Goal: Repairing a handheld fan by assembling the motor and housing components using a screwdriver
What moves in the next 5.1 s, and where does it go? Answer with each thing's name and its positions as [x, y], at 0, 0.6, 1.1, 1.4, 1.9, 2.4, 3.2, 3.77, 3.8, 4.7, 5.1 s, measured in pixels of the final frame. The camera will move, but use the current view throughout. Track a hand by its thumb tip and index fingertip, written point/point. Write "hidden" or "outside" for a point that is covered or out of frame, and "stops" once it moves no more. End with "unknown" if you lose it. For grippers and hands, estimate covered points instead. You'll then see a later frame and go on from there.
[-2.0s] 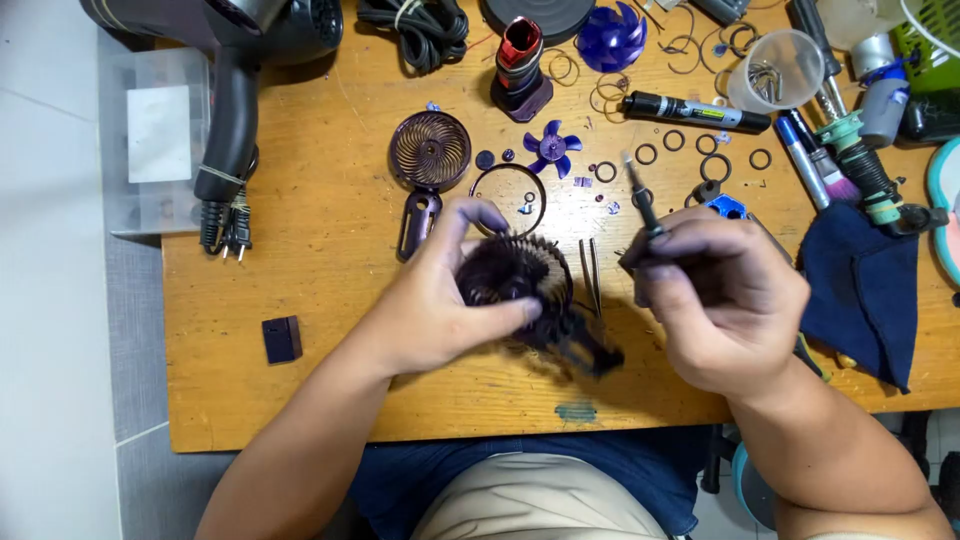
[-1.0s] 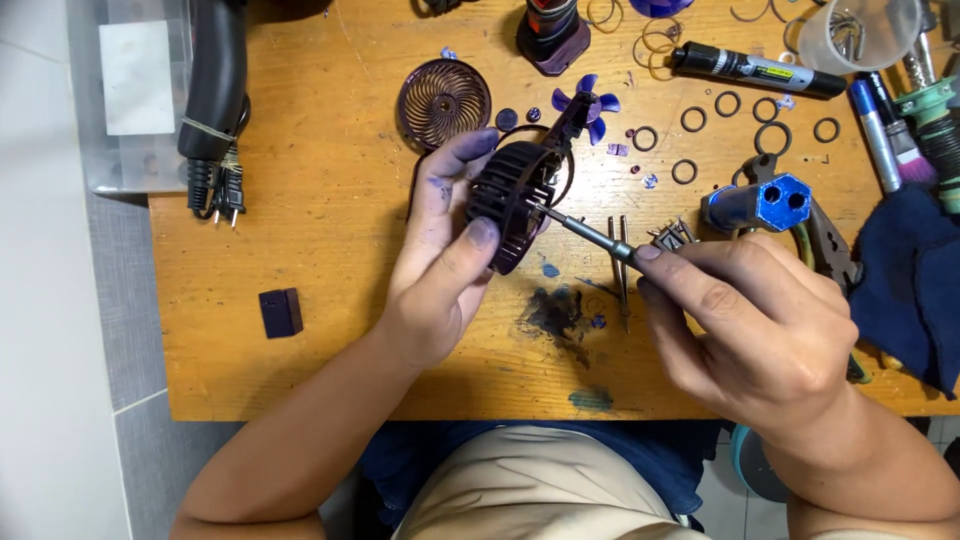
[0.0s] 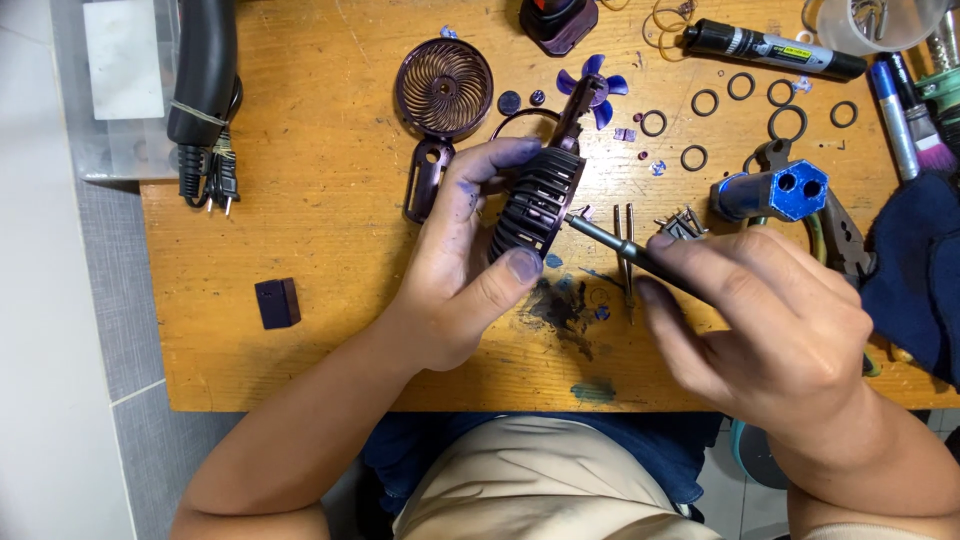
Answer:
dark purple fan housing with slotted grille: [540, 198] [534, 215] [531, 220] [536, 226] [547, 233] [543, 232] [547, 233] [539, 237] [540, 237] [531, 244] [538, 248]
dark gray precision screwdriver: [645, 260] [638, 269] [631, 269] [635, 263] [641, 274] [633, 273] [635, 265] [625, 261] [624, 261] [612, 290] [619, 296]
left hand: [530, 255]/[529, 149] [541, 244]/[518, 152] [543, 247]/[512, 160] [545, 255]/[521, 164] [556, 265]/[535, 170] [554, 263]/[530, 172] [553, 268]/[539, 170] [551, 260]/[529, 173] [550, 260]/[530, 173] [505, 262]/[506, 189] [511, 268]/[523, 191]
right hand: [646, 274]/[659, 244] [621, 280]/[660, 255] [630, 285]/[644, 255] [642, 276]/[654, 253] [610, 296]/[657, 247] [618, 280]/[652, 265] [623, 275]/[651, 261] [625, 274]/[634, 248] [624, 275]/[631, 248] [615, 301]/[634, 277] [611, 300]/[637, 280]

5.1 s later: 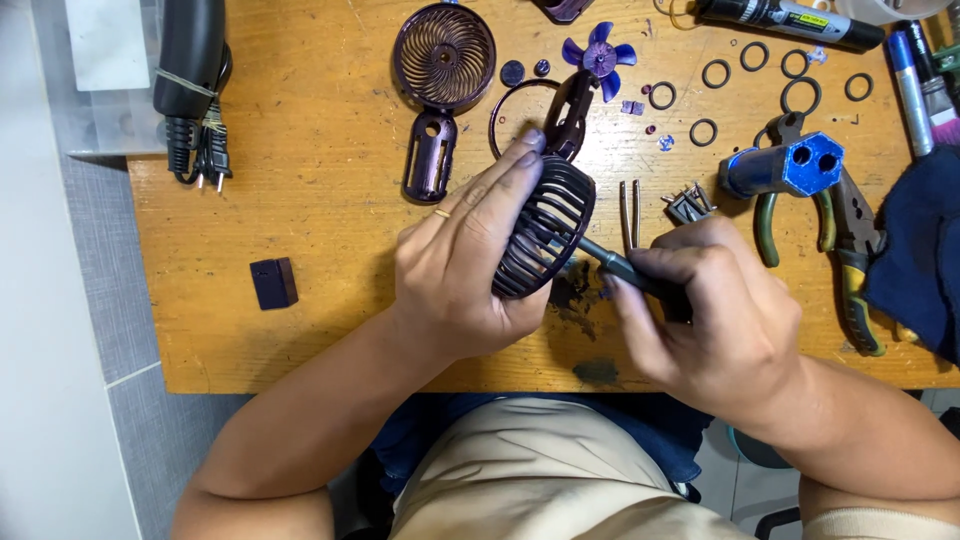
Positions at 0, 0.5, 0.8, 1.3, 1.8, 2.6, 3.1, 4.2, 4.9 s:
dark purple fan housing with slotted grille: [546, 220] [557, 233] [556, 225] [565, 221] [534, 187] [500, 199] [517, 215] [519, 223] [512, 221]
dark gray precision screwdriver: [627, 272] [617, 275] [635, 268] [632, 259] [678, 244] [648, 229] [645, 229] [642, 217] [649, 224]
left hand: [517, 241]/[530, 159] [546, 285]/[542, 176] [539, 257]/[540, 165] [579, 251]/[549, 165] [562, 255]/[529, 112] [459, 205]/[519, 106] [478, 191]/[553, 134] [489, 221]/[557, 125] [494, 230]/[550, 122]
right hand: [619, 276]/[647, 255] [629, 280]/[613, 307] [607, 278]/[643, 262] [639, 266]/[646, 261] [691, 275]/[763, 233] [698, 265]/[697, 218] [700, 251]/[704, 229] [698, 235]/[693, 224] [671, 244]/[677, 210]

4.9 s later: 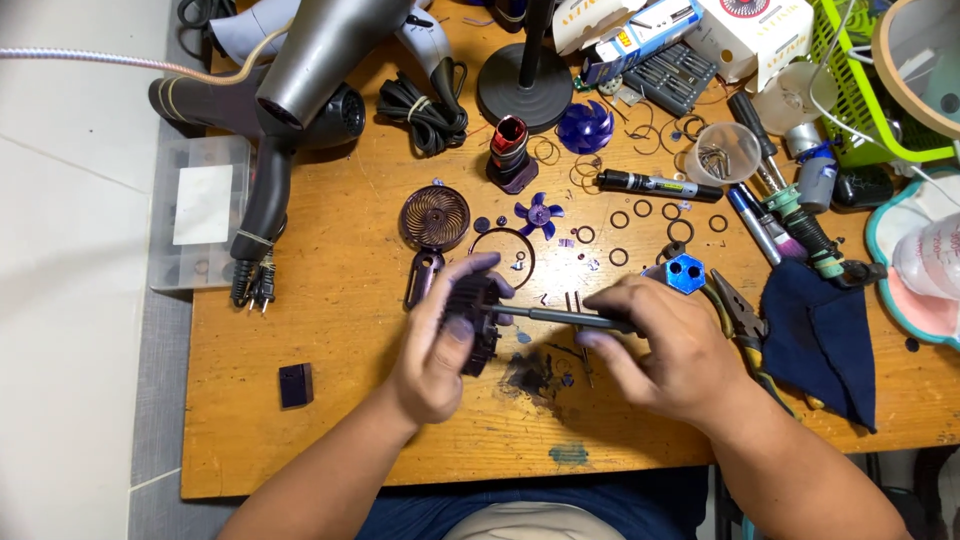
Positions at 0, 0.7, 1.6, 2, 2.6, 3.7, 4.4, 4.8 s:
dark purple fan housing with slotted grille: [475, 318] [472, 325] [477, 333] [489, 371] [490, 360] [493, 363] [497, 363] [500, 370]
dark gray precision screwdriver: [570, 318] [563, 324] [558, 341] [572, 354] [569, 351] [567, 356] stops
left hand: [462, 321]/[498, 257] [483, 359]/[498, 263] [490, 373]/[506, 279] [504, 436]/[515, 315] [497, 408]/[513, 303] [526, 408]/[514, 304] [531, 409]/[516, 304] [533, 416]/[522, 312]
right hand: [586, 330]/[587, 307] [583, 335]/[581, 318] [587, 350]/[576, 332] [584, 352]/[569, 361] [583, 354]/[579, 359] [575, 365]/[576, 355] [570, 371]/[570, 353] [571, 367]/[576, 364]

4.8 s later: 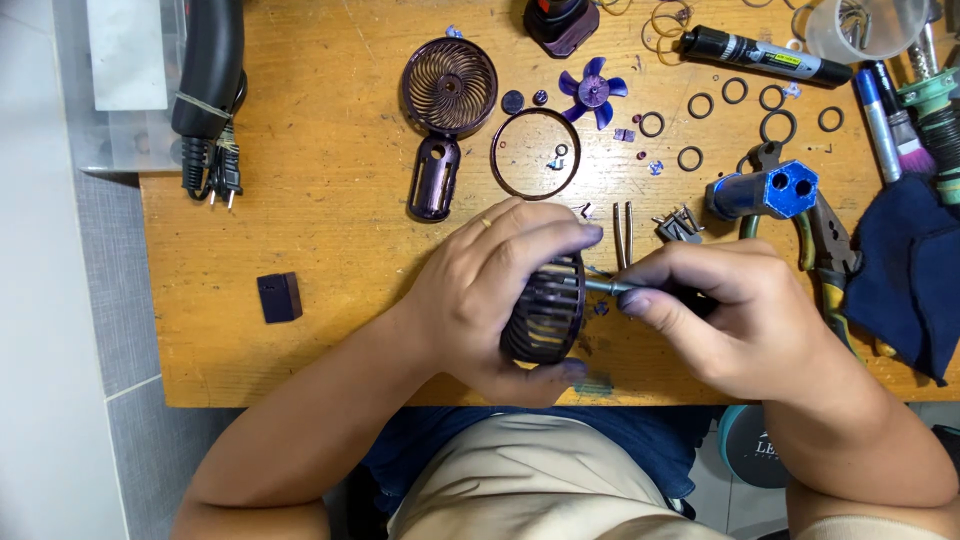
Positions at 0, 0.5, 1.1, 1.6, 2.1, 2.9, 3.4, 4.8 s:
dark purple fan housing with slotted grille: [546, 309] [543, 308] [547, 334] [548, 302] [549, 321] [526, 286] [529, 248] [539, 247]
dark gray precision screwdriver: [622, 288] [623, 296] [620, 310] [618, 290] [614, 304] [634, 281] [605, 261] [603, 269]
left hand: [587, 370]/[584, 233] [578, 367]/[579, 237] [573, 387]/[594, 272] [584, 361]/[588, 230] [582, 376]/[592, 251] [562, 351]/[566, 204] [532, 186]/[565, 181] [522, 196]/[563, 180]
right hand: [625, 300]/[629, 294] [623, 313]/[624, 290] [627, 321]/[626, 329] [623, 309]/[631, 295] [624, 311]/[618, 314] [653, 294]/[644, 283] [633, 265]/[629, 256] [628, 269]/[626, 260]

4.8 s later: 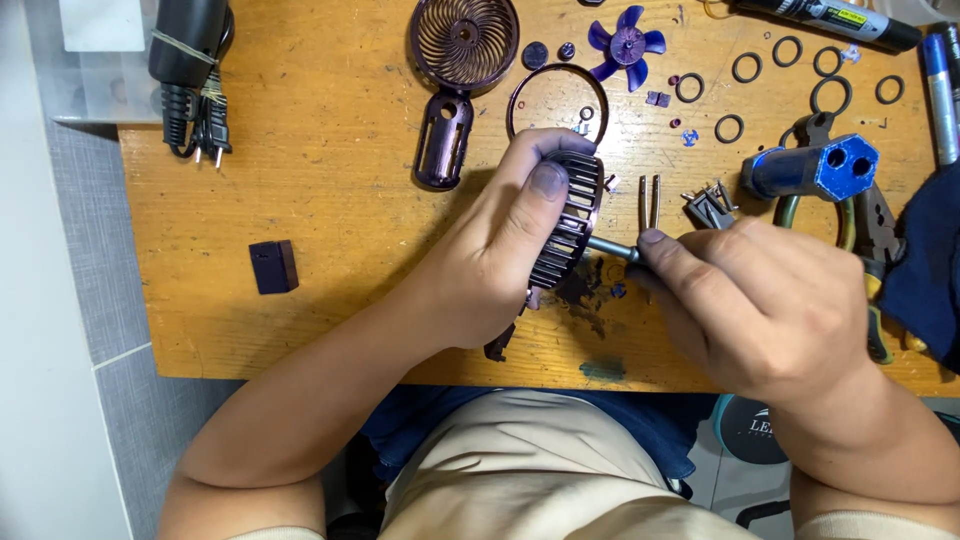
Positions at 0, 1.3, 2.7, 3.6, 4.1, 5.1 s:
dark purple fan housing with slotted grille: [564, 228] [572, 224] [579, 234] [585, 241] [578, 226] [586, 232]
dark gray precision screwdriver: [630, 253] [646, 265] [641, 235] [643, 240] [662, 229] [650, 234]
left hand: [554, 170]/[593, 151] [556, 224]/[595, 144] [553, 174]/[614, 197] [562, 179]/[618, 159] [552, 171]/[610, 148] [570, 177]/[617, 152]
right hand: [658, 254]/[656, 244] [650, 279]/[663, 258] [632, 243]/[632, 223] [642, 234]/[633, 237] [646, 230]/[641, 221] [635, 227]/[630, 224]

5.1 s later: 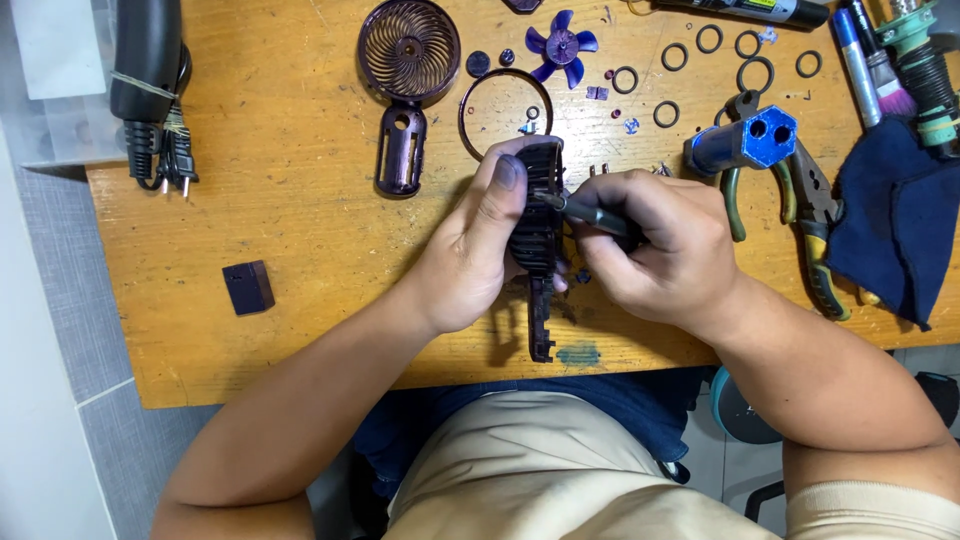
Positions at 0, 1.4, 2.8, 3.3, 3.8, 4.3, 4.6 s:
dark purple fan housing with slotted grille: [537, 222] [507, 216] [525, 262] [523, 261] [536, 268] [541, 255] [547, 232]
dark gray precision screwdriver: [597, 218] [653, 259] [770, 175] [744, 163] [745, 208] [735, 90] [764, 84]
green-handled pliers: [744, 110] [744, 110] [773, 132] [758, 132] [742, 195] [726, 190] [726, 190]
left hand: [511, 170]/[559, 146] [478, 158]/[543, 153] [515, 206]/[563, 215] [510, 202]/[557, 209] [522, 221]/[563, 219] [522, 205]/[557, 198] [515, 172]/[533, 173]
right hand: [584, 213]/[577, 210] [658, 249]/[683, 237] [762, 180]/[805, 116] [738, 189]/[774, 100] [724, 221]/[753, 152] [752, 103]/[752, 92] [765, 97]/[785, 65]

